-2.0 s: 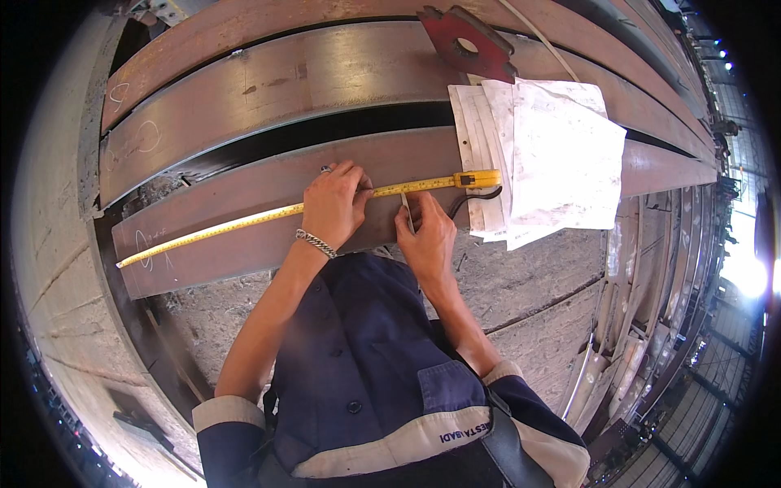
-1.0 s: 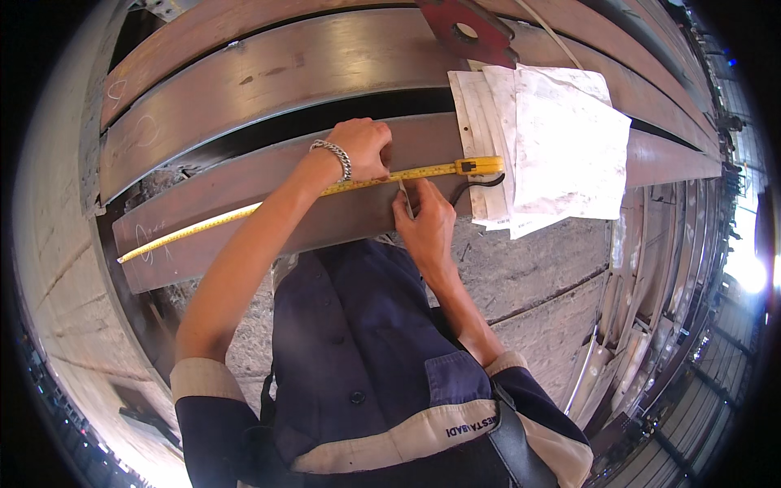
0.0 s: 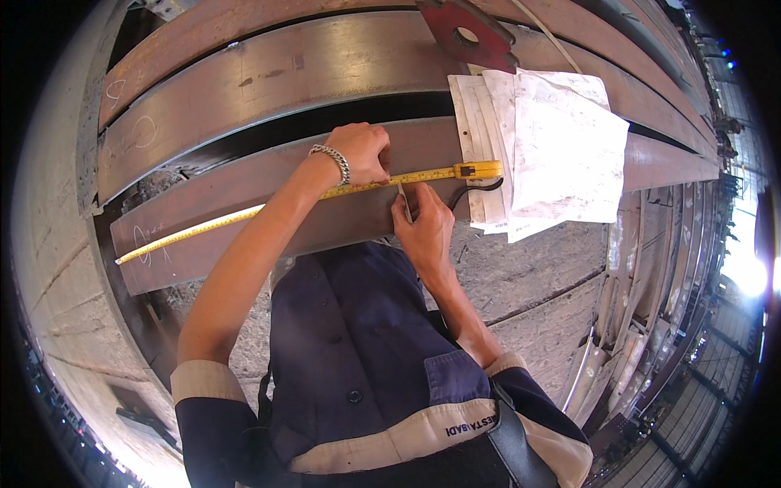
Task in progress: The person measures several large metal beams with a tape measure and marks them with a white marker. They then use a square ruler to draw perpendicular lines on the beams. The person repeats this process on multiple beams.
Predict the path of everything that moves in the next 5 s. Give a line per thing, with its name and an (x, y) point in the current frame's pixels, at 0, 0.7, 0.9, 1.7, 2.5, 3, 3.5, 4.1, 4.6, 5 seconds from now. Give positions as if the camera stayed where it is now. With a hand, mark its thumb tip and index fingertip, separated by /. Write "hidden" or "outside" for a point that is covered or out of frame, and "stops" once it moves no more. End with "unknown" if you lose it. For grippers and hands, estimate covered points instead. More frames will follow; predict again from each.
yellow tape measure: (477, 171) (477, 170) (477, 170) (478, 171) (477, 169) (477, 169) (476, 169) (485, 168) (472, 147) (451, 142)
white chalk marker: (404, 201) (403, 201) (403, 202) (401, 197) (405, 198) (403, 199) (509, 157) hidden hidden hidden
left hand: (380, 178)/(376, 168) (379, 179)/(376, 168) (379, 179)/(376, 168) (379, 178)/(377, 168) (381, 178)/(376, 168) (379, 179)/(376, 168) (383, 179)/(378, 166) (401, 178)/(393, 169) (289, 167)/(279, 140) (233, 211)/(220, 206)
right hand: (400, 198)/(408, 186) (400, 197)/(407, 189) (399, 198)/(405, 188) (398, 194)/(406, 192) (405, 197)/(408, 188) (399, 197)/(404, 189) (488, 167)/(507, 162) (465, 170)/(501, 157) (448, 148)/(489, 144) (426, 146)/(473, 131)

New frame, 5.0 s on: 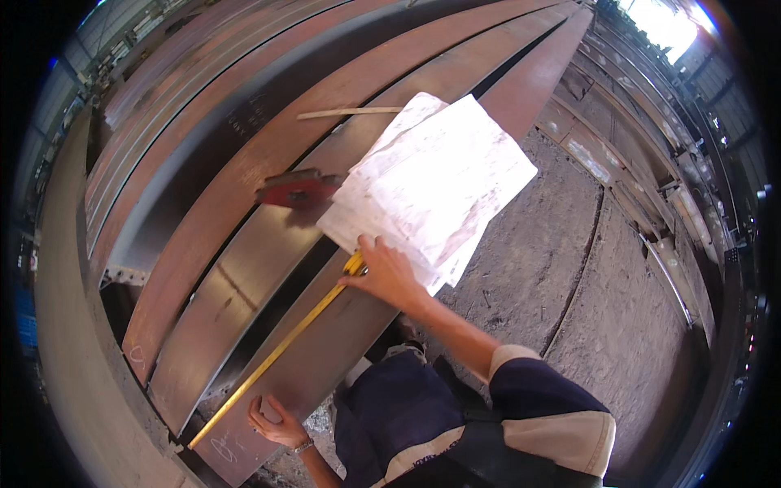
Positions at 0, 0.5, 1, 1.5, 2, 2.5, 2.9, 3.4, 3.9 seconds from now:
right hand: (341, 282)/(364, 241) (348, 288)/(358, 253) (343, 287)/(352, 260) (347, 292)/(350, 262) (350, 286)/(349, 257) (354, 289)/(350, 253) (355, 284)/(351, 251) stops

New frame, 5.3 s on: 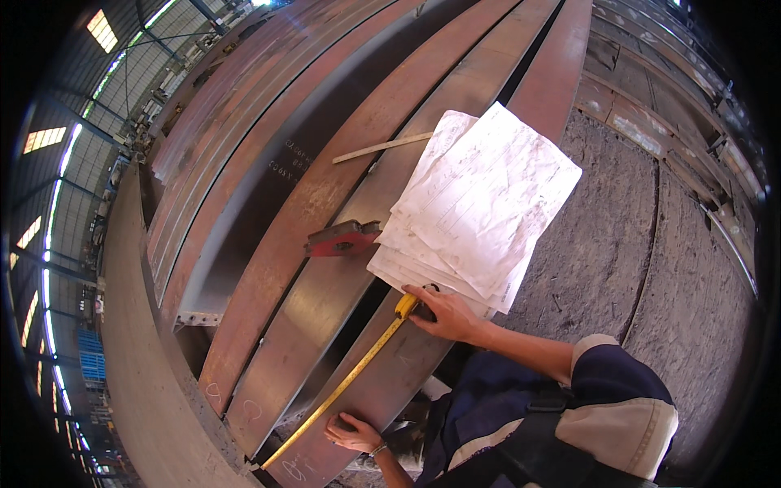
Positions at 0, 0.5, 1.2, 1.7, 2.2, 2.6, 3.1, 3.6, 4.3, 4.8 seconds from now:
yellow tape measure: (406, 305) (407, 304) (409, 304) (421, 295) (345, 269) (314, 260) (329, 252) (336, 261) (313, 304) (320, 320)
left hand: (341, 414)/(336, 418) (341, 414)/(336, 417) (342, 415)/(337, 417) (353, 407)/(345, 408) (350, 406)/(343, 410) (349, 405)/(343, 410) (349, 404)/(343, 410) (344, 406)/(340, 411) (241, 428)/(243, 428) (248, 432)/(248, 431)
right hand: (413, 318)/(406, 286) (414, 318)/(407, 286) (416, 319)/(410, 289) (422, 309)/(419, 282) (349, 272)/(341, 254) (318, 264)/(309, 248) (333, 254)/(325, 239) (344, 252)/(333, 240) (362, 242)/(356, 209) (395, 237)/(388, 209)

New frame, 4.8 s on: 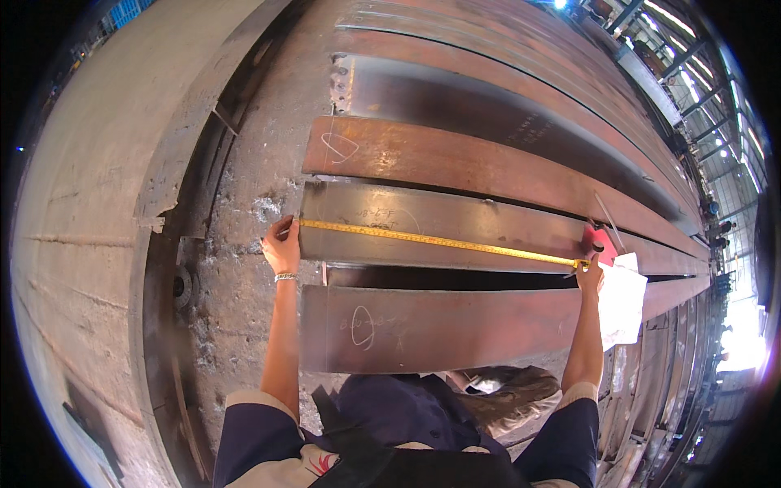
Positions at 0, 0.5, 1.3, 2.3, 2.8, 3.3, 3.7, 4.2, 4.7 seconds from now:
yellow tape measure: (582, 265) (580, 246) (571, 244) (569, 240) (570, 240) (570, 240) (566, 239) (571, 239) (579, 243)
white chalk marker: hidden hidden hidden hidden hidden hidden hidden (424, 273) (448, 269)
right hand: (579, 263)/(596, 252) (578, 243)/(588, 236) (590, 250)/(606, 241) (586, 246)/(601, 237) (586, 244)/(602, 235) (585, 244)/(600, 235) (581, 242)/(597, 237) (432, 271)/(428, 274) (448, 269)/(445, 269)

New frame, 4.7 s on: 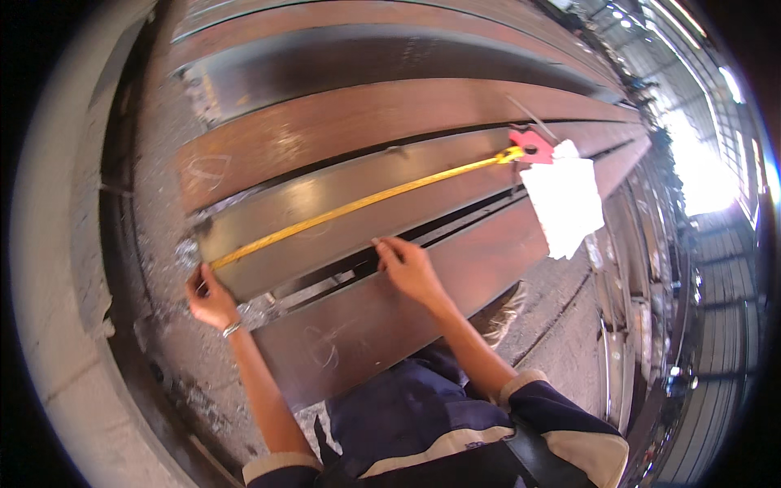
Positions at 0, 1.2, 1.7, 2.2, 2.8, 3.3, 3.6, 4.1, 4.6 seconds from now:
yellow tape measure: (510, 155) (492, 156) (490, 155) (486, 154) stops
white chalk marker: (377, 243) (312, 235) stops
right hand: (378, 244)/(375, 243) (312, 236)/(317, 231) (310, 237)/(316, 234) (310, 240)/(317, 237) (309, 242)/(315, 238) (305, 242)/(311, 239) (312, 241)/(315, 235) stops

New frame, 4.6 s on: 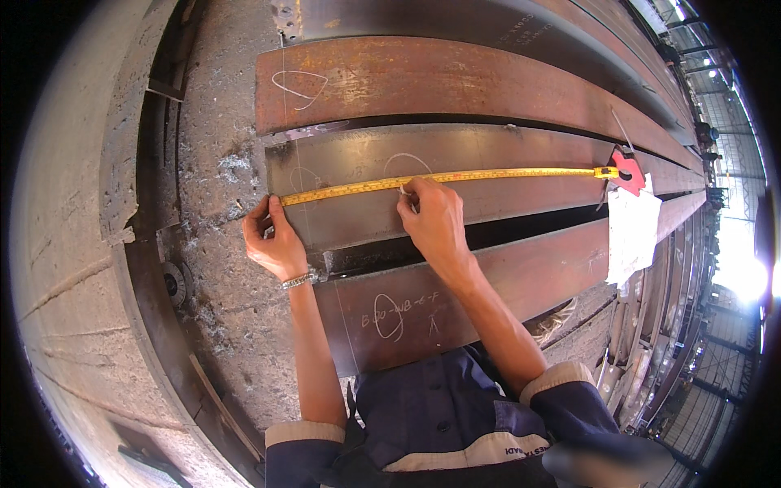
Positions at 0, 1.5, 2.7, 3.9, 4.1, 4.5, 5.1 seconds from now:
yellow tape measure: (607, 172) (610, 173) (575, 167) (572, 170) stops
white chalk marker: (404, 193) (536, 199) (580, 189) (580, 185) stops
left hand: (273, 196)/(268, 201) (260, 196)/(252, 200) (226, 205)/(212, 204) (223, 208)/(209, 209) stops
right hand: (410, 204)/(414, 198) (539, 203)/(540, 199) (581, 191)/(582, 182) (580, 188)/(580, 178) stops

